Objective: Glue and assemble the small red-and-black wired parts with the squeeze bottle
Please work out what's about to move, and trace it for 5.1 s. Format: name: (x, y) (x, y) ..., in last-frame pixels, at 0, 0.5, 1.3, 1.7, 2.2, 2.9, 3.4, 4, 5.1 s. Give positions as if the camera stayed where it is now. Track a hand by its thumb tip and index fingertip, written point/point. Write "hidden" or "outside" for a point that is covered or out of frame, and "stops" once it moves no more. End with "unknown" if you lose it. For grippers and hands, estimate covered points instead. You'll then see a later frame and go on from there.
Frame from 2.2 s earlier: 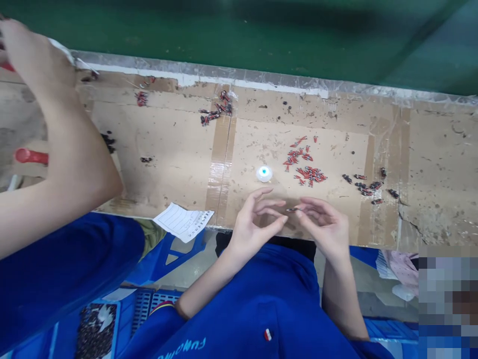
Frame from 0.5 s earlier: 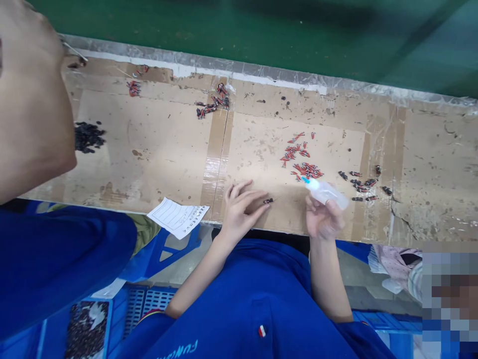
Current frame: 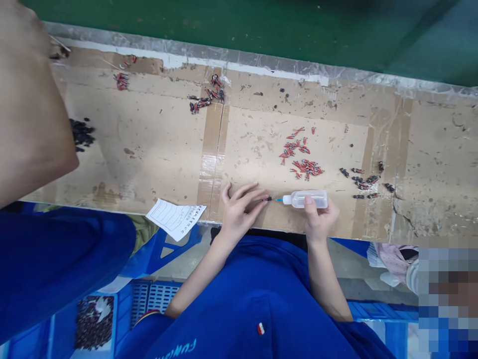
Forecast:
clear squeeze bottle with blue tip: (306, 199) (301, 199) (303, 198) (300, 199) (303, 198) (269, 176) (244, 168) stops
small red part: hidden hidden hidden hidden hidden hidden (301, 174) (288, 199) (280, 206)
left hand: (264, 200)/(264, 194) (264, 200)/(264, 196) (264, 200)/(265, 196) (264, 200)/(265, 196) (264, 200)/(265, 197) (264, 201)/(262, 195) (262, 200)/(264, 200) (269, 201)/(270, 197) (278, 208)/(272, 201)
right hand: (304, 195)/(301, 198) (296, 195)/(296, 199) (301, 193)/(298, 198) (297, 195)/(295, 197) (300, 193)/(298, 198) (258, 181)/(275, 171) (297, 177)/(302, 177) (291, 201)/(286, 197) (281, 209)/(277, 208)

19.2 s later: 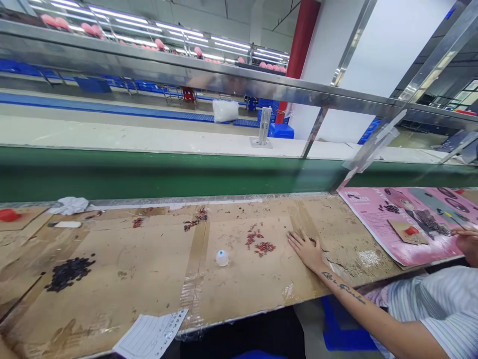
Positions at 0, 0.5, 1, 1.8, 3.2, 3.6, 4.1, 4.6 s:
right hand: (317, 233)/(296, 229) (318, 224)/(316, 226) (242, 264)/(241, 261) (238, 263)/(239, 255) (221, 260)/(222, 254) (220, 259)/(224, 252) unknown

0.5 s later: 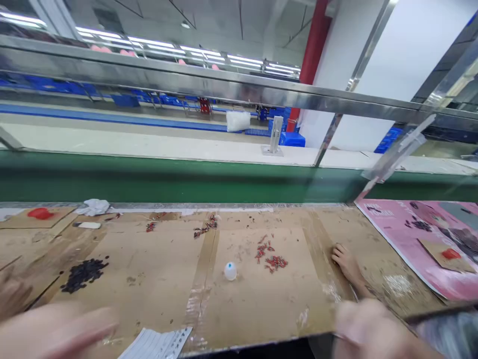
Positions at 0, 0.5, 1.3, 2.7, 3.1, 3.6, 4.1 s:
right hand: (333, 237)/(330, 240) (249, 278)/(248, 274) (245, 276)/(246, 267) (226, 271)/(228, 264) (226, 270)/(230, 262) unknown

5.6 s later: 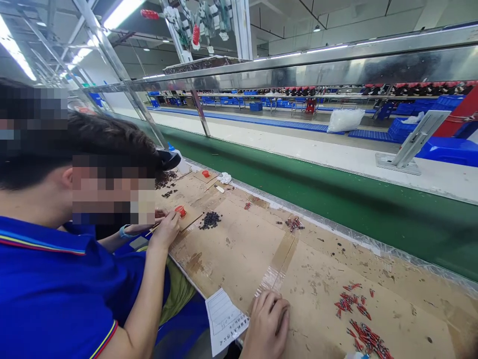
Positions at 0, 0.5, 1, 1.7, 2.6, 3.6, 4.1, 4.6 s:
clear squeeze bottle with blue tip: hidden hidden outside outside (390, 353) outside outside outside
left hand: (282, 311)/(289, 311) (281, 311)/(289, 312) (280, 314)/(286, 314) (274, 322)/(277, 314) (270, 272)/(275, 255) (304, 341)/(308, 342) outside/(313, 350) outside

